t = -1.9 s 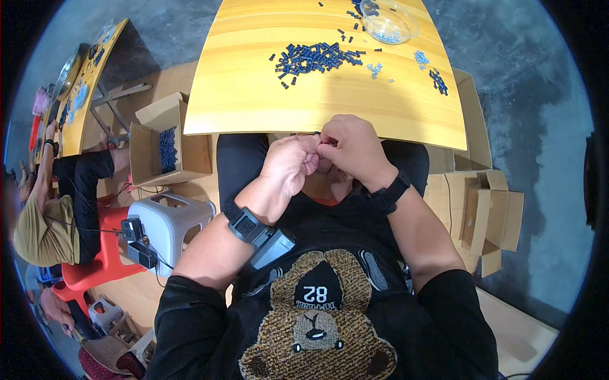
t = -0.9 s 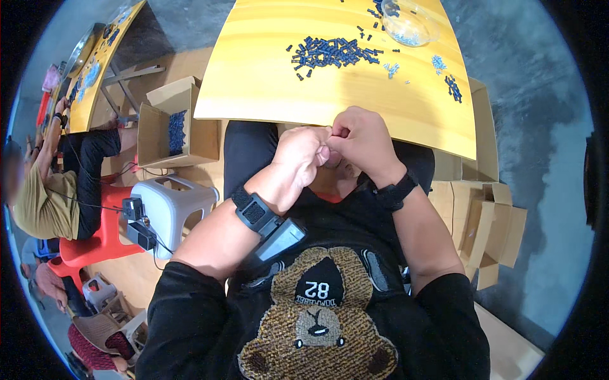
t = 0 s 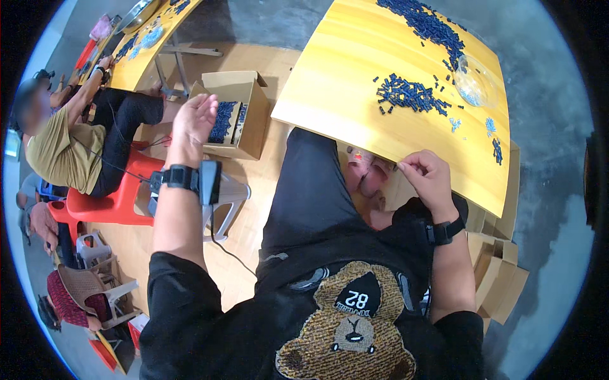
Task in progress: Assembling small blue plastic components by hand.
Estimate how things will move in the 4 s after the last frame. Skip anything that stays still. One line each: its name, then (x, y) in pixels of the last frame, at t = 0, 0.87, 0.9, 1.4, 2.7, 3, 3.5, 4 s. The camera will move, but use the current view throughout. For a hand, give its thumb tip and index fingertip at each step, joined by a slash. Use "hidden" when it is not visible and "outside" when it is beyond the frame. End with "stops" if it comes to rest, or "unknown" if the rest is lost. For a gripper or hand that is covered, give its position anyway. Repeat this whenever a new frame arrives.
dark blue plastic sleeve: hidden hidden hidden hidden (441, 103) (412, 125) (403, 150) (408, 167)
left hand: (203, 94)/(210, 95) (353, 103)/(356, 99) (353, 104)/(356, 99) (355, 105)/(358, 99) (357, 109)/(359, 102) (383, 125)/(385, 119) (394, 152)/(398, 145) (399, 169)/(403, 162)
right hand: (403, 166)/(406, 167) (397, 173)/(400, 173) (397, 174)/(400, 174) (400, 171)/(402, 168) (445, 106)/(447, 105) (419, 129)/(422, 127) (411, 159)/(413, 151) (419, 175)/(419, 169)

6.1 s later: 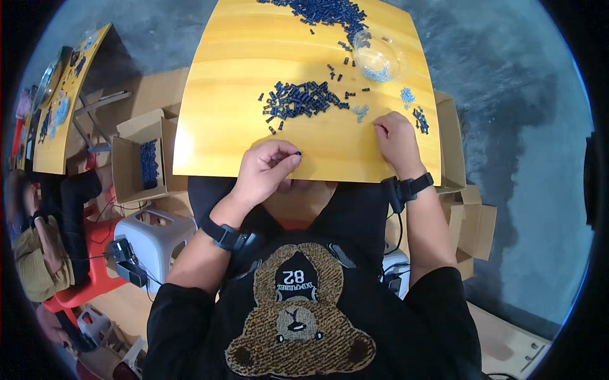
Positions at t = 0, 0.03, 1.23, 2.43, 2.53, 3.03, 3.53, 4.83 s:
dark blue plastic sleeve: (299, 153) (298, 153) (296, 149) (290, 145) (283, 143) (251, 131) (252, 131) (295, 158)
dark blue plastic sleeve: (281, 125) (281, 125) (281, 125) (281, 125) (281, 125) (280, 128) (285, 127) (299, 154)
left hand: (295, 161)/(296, 157) (295, 160)/(297, 155) (294, 158)/(297, 153) (285, 146)/(289, 144) (278, 143)/(281, 144) (247, 134)/(250, 133) (248, 134)/(251, 131) (293, 166)/(295, 160)
right hand: (381, 127)/(379, 126) (381, 127)/(380, 126) (301, 148)/(300, 145) (293, 162)/(290, 141) (289, 168)/(285, 144) (288, 129)/(288, 128) (291, 128)/(292, 130) (300, 149)/(304, 147)

